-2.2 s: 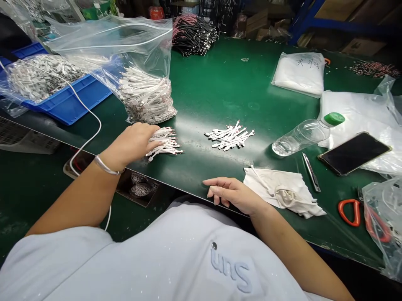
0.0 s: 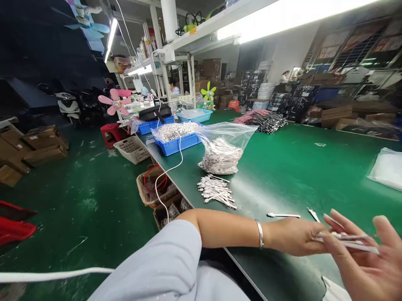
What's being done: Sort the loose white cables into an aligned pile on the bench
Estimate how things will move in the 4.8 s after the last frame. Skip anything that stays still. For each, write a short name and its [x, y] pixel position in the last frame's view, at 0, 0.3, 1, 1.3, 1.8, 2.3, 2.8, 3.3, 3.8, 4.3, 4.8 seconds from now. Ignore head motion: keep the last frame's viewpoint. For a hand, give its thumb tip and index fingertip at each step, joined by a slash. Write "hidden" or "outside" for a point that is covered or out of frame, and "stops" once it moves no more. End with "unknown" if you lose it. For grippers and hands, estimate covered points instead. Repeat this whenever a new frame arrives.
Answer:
bunch of short white cables: [345, 242] [323, 249] [315, 227] [309, 239] [305, 238] [318, 230] [311, 228] [310, 229] [304, 228] [302, 228] [300, 226]
left hand: [335, 255]/[330, 250] [330, 265]/[336, 258] [341, 241]/[336, 243] [333, 231]/[336, 237] [328, 234]/[334, 239] [319, 224]/[321, 230] [313, 223]/[312, 223] [302, 221]/[312, 219] [306, 223]/[312, 224] [306, 223]/[308, 223] [304, 220]/[304, 215]

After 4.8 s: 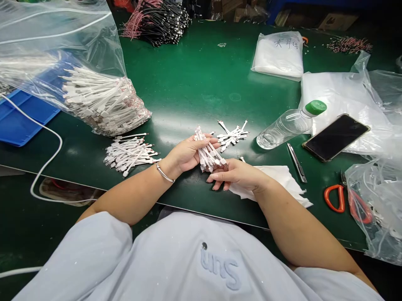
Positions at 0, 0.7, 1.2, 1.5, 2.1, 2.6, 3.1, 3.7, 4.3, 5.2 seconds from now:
bunch of short white cables: [208, 152] [208, 151] [208, 153] [209, 150] [209, 150] [210, 147] [211, 146] [212, 146] [213, 145] [215, 161]
left hand: [211, 142]/[210, 138] [210, 141]/[214, 136] [211, 142]/[214, 139] [208, 138]/[212, 136] [208, 138]/[214, 136] [206, 135]/[214, 133] [208, 135]/[214, 133] [207, 135]/[216, 132] [217, 145]/[225, 140] [213, 136]/[221, 140]
right hand: [208, 177]/[208, 175] [216, 156]/[220, 163] [214, 151]/[218, 159] [213, 161]/[218, 163] [213, 157]/[214, 157] [208, 162]/[209, 163] [213, 152]/[217, 160] [208, 159]/[209, 158] [223, 153]/[202, 182] [205, 178]/[200, 171]

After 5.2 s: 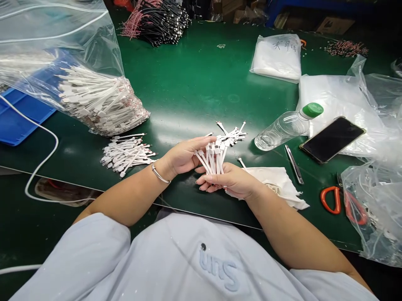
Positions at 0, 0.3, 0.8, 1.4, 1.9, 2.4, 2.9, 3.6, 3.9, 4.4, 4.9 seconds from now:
bunch of short white cables: [212, 162] [210, 160] [210, 159] [209, 168] [210, 166] [207, 165] [207, 165] [203, 163] [202, 192] [133, 150] hidden
left hand: [211, 138]/[219, 141] [206, 136]/[213, 138] [201, 133]/[210, 136] [214, 149]/[218, 142] [205, 136]/[214, 142] [198, 130]/[215, 140] [195, 130]/[214, 138] [217, 195]/[239, 180] [193, 191]/[196, 189] [138, 151]/[137, 140] [250, 191]/[248, 190]
right hand: [203, 179]/[198, 172] [202, 169]/[202, 169] [205, 162]/[202, 165] [201, 181]/[197, 177] [215, 150]/[193, 169] [205, 183]/[196, 177] [205, 182]/[196, 176] [195, 190]/[204, 197] [193, 208]/[197, 203] [193, 207]/[192, 200] [239, 231]/[242, 238]

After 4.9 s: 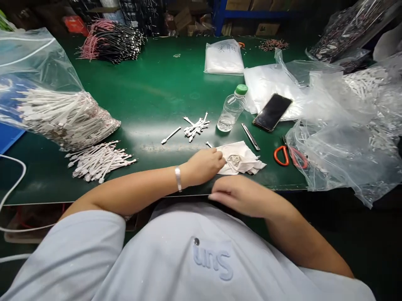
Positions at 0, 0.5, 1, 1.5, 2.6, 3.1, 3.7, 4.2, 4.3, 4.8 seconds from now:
small stained white rag: [243, 163] [238, 162] [269, 165] [237, 198] [244, 82] [249, 112] [243, 103] [225, 160] stops
clear bottle with green cap: [231, 110] [231, 110] [231, 110] [231, 110] [231, 107] [243, 90] [231, 105] stops
left hand: [216, 165]/[217, 166] [213, 168]/[212, 169] [216, 171]/[212, 173] [242, 195]/[229, 199] [208, 165]/[210, 169] [214, 171]/[209, 173] [215, 172]/[210, 172] stops
right hand: [209, 195]/[214, 201] [239, 160]/[235, 160] [285, 165]/[277, 159] [241, 194]/[236, 192] [233, 88]/[240, 86] [255, 76]/[247, 82] [239, 112]/[234, 116] [229, 158]/[225, 163] stops

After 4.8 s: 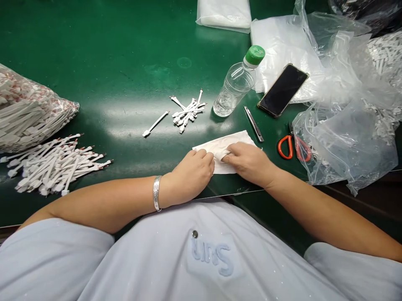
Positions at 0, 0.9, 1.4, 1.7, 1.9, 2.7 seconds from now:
small stained white rag: [222, 155] [222, 157] [221, 154] [225, 151] [226, 153] [243, 156]
left hand: [212, 171]/[206, 168] [212, 172]/[207, 168] [209, 178]/[204, 173] [210, 179]/[204, 172] [211, 180]/[204, 171] [207, 170]/[205, 171]
right hand: [230, 156]/[224, 160] [232, 163]/[223, 165] [232, 163]/[223, 162] [233, 159]/[223, 157] [237, 159]/[227, 158] [237, 153]/[240, 144]

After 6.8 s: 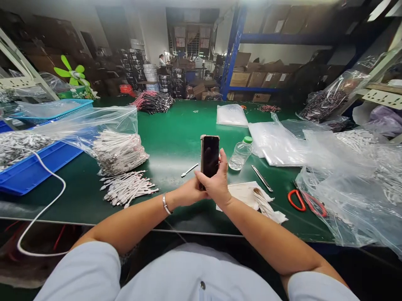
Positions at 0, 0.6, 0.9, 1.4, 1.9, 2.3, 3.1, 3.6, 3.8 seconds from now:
black smartphone: [210, 159] [202, 164] [203, 163] [203, 164] [202, 163] [202, 163] [206, 168] [210, 172] [210, 172]
left hand: [218, 198]/[222, 171] [201, 195]/[210, 179] [202, 196]/[210, 179] [201, 195]/[210, 178] [201, 194]/[209, 175] [201, 194]/[209, 176] [203, 198]/[212, 184] [205, 201]/[213, 188] [205, 201]/[213, 188]

